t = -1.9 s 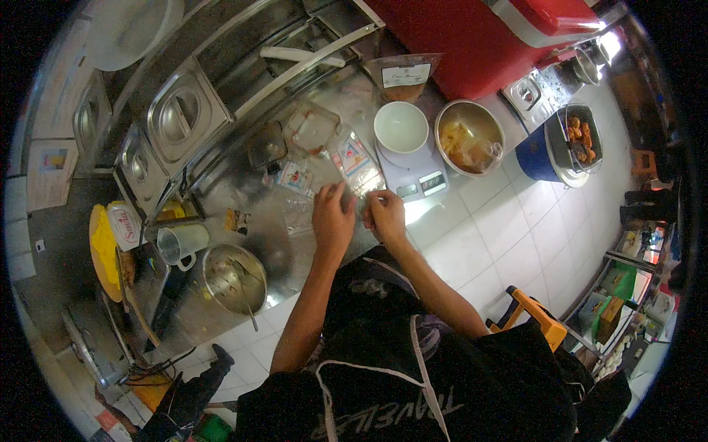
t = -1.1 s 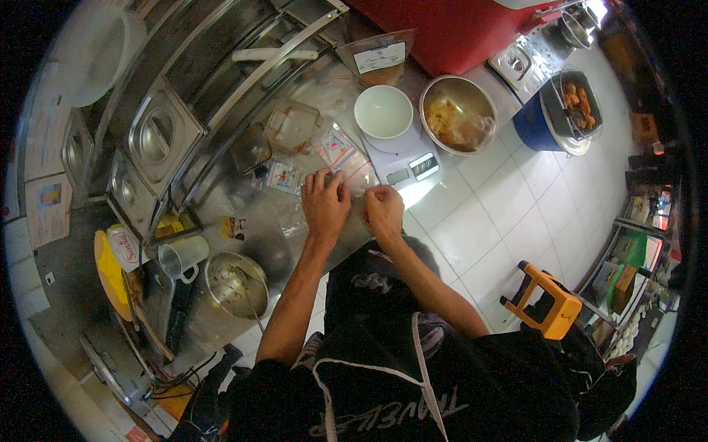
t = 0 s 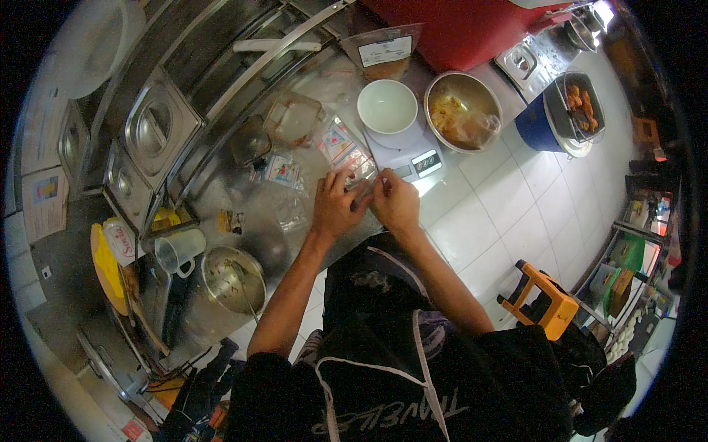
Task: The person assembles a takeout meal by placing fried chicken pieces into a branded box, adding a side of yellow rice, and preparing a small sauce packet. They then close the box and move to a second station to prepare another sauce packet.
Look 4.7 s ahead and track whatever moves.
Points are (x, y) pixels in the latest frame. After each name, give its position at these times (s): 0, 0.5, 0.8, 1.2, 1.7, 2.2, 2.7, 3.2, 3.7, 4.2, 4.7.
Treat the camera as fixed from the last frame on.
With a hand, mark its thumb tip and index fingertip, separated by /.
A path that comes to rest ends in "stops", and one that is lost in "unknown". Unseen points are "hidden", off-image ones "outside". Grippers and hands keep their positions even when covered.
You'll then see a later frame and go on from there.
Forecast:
small clear zip bag: (365, 191) (370, 207) (368, 201) (366, 208) (338, 239) (332, 261) (317, 266) (293, 284) (310, 270) (301, 277) (334, 292)
left hand: (362, 194)/(363, 181) (360, 208)/(361, 199) (364, 209)/(361, 196) (351, 205)/(348, 191) (332, 238)/(328, 231) (318, 253)/(320, 247) (303, 261)/(308, 255) (281, 275)/(285, 267) (311, 272)/(311, 271) (298, 281)/(300, 297) (341, 293)/(340, 274)
right hand: (377, 181)/(379, 181) (374, 193)/(377, 201) (379, 192)/(380, 191) (379, 203)/(376, 197) (344, 240)/(343, 238) (321, 257)/(329, 255) (306, 263)/(310, 259) (288, 282)/(289, 274) (313, 281)/(314, 273) (325, 283)/(308, 279) (359, 323)/(353, 310)

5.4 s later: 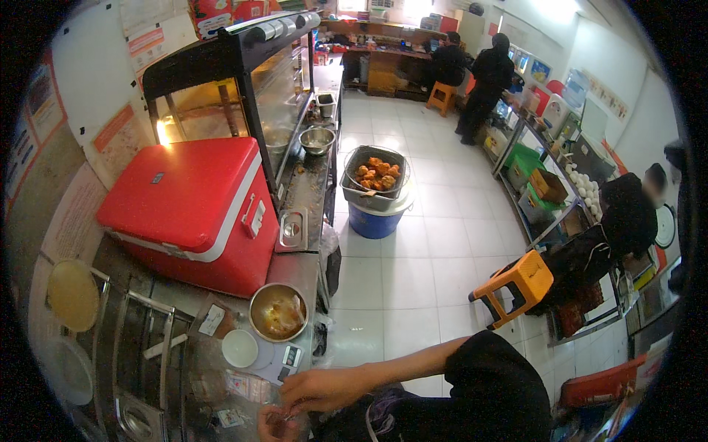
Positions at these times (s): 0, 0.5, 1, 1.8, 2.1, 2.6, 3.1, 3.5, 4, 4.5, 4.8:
small clear zip bag: (288, 418) outside outside outside outside outside outside outside outside outside outside
narrow steel pan lid: outside outside outside (136, 384) (136, 395) (133, 403) stops
left hand: (294, 419)/(283, 408) outside/(258, 433) outside outside outside outside outside outside outside outside outside
right hand: (297, 416)/(294, 412) outside (138, 440)/(135, 428) (133, 379)/(133, 364) (133, 390)/(131, 378) (290, 392)/(276, 377) (316, 359)/(297, 345) (302, 364)/(295, 358) (316, 397)/(311, 395) outside outside

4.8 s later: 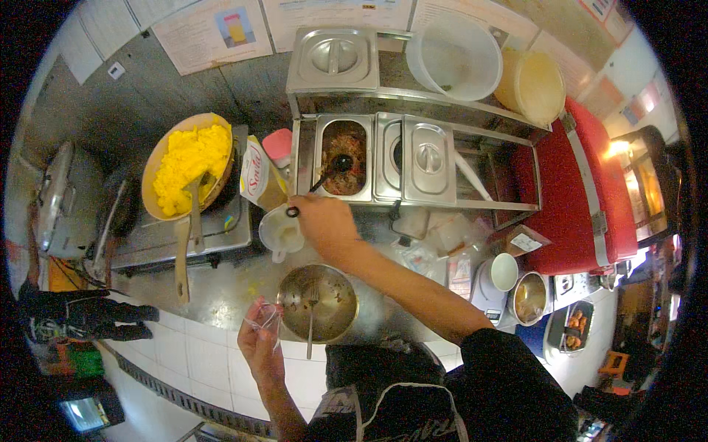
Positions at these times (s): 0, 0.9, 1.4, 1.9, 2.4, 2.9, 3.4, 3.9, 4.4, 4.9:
small clear zip bag: (264, 320) (285, 271) (282, 264) (279, 244) (295, 203) (316, 171) (325, 165) (319, 155) (318, 150) (318, 148)
black plastic ladle: (321, 183) (363, 165) (366, 175) (371, 172) (389, 153) (392, 128) (363, 97) (339, 92) (347, 79) (335, 91)
left hand: (265, 332)/(260, 299) (290, 283)/(282, 252) (292, 274)/(277, 245) (295, 257)/(275, 228) (311, 209)/(292, 182) (331, 171)/(312, 145) (336, 166)/(318, 141) (334, 155)/(311, 133) (332, 146)/(309, 124) (333, 144)/(308, 124)
right hand: (306, 215)/(298, 201) (377, 172)/(370, 166) (386, 160)/(373, 176) (414, 153)/(393, 166) (442, 139)/(420, 150) (448, 100)/(425, 117) (365, 71)/(375, 94) (329, 110)/(337, 99) (358, 96)/(362, 86) (349, 120)/(348, 98)

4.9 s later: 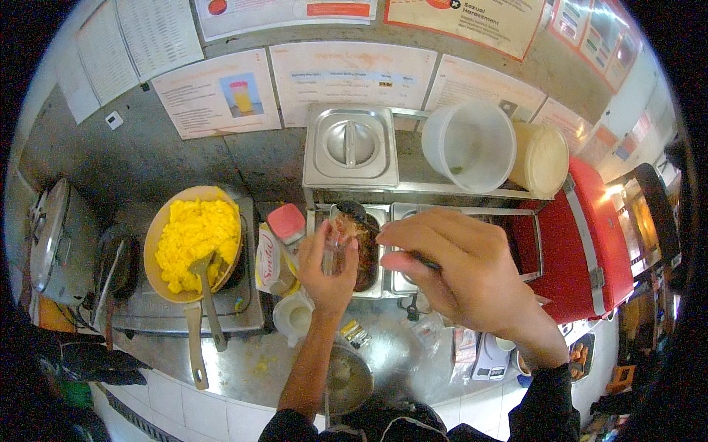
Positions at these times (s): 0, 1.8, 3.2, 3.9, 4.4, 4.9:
small clear zip bag: (336, 246) (349, 259) (329, 248) (390, 285) (535, 356) (560, 352)
black plastic ladle: (382, 238) (390, 197) (389, 226) hidden hidden hidden
left hand: (351, 242)/(326, 221) (346, 244)/(352, 229) (320, 237)/(326, 223) (362, 253)/(368, 235) (529, 331)/(523, 312) (528, 327)/(527, 328)
right hand: (392, 263)/(393, 243) (411, 154)/(404, 176) (408, 204)/(408, 209) (427, 307)/(425, 290) (544, 352)/(542, 341) (571, 354)/(571, 347)

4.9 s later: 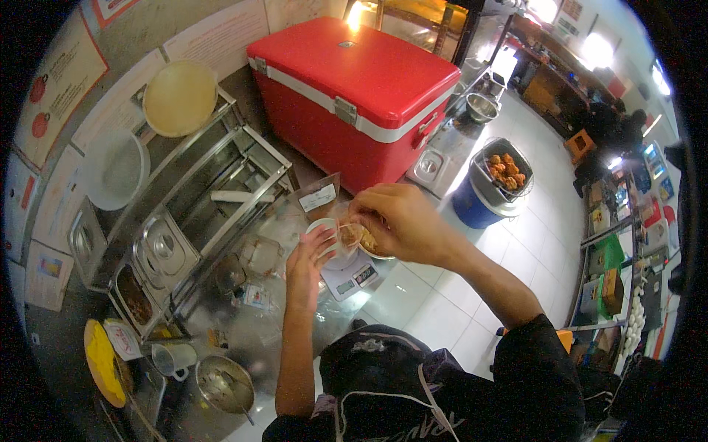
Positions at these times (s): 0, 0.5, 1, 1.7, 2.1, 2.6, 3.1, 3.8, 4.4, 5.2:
small clear zip bag: (350, 234) (366, 212) (332, 232) (327, 232) (327, 232) (325, 232) (327, 231) (303, 221) (313, 248) (288, 246)
left hand: (300, 233)/(323, 226) (277, 282)/(288, 271) (282, 314)/(289, 304) (276, 320)/(282, 310) (288, 307)/(295, 299) (293, 276)/(301, 269) (289, 258)/(290, 248) (247, 225)/(249, 205) (237, 258)/(239, 243) (266, 256)/(271, 236)
right hand: (359, 229)/(356, 219) (367, 202)/(366, 200) (325, 219)/(328, 218) (415, 251)/(407, 251) (369, 234)/(364, 229) (330, 222)/(326, 215) (332, 227)/(330, 222) (315, 213)/(311, 210) (318, 238)/(315, 233) (307, 234)/(295, 228)

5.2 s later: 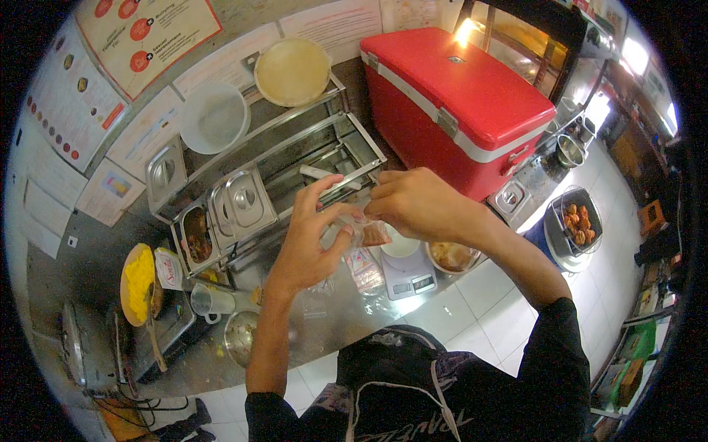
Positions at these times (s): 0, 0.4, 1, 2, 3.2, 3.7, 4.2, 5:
small clear zip bag: (368, 229) (367, 225) (376, 225) (382, 223) (363, 238) (346, 256) (348, 299) (349, 292)
small clear zip bag: (317, 304) (317, 304) (317, 304) (317, 304) (317, 304) (317, 304) (315, 307) (342, 319)
left hand: (344, 232)/(355, 216) (350, 232)/(356, 224) (345, 232)/(354, 219) (359, 215)/(344, 187) (347, 234)/(331, 204) (328, 251)/(311, 229) (322, 306)/(315, 295) (340, 321)/(345, 321)
right hand: (388, 223)/(379, 215) (384, 228)/(383, 217) (391, 226)/(384, 218) (397, 212)/(395, 208) (369, 233)/(369, 224) (368, 242)/(368, 238) (358, 289)/(359, 284) (346, 319)/(348, 318)

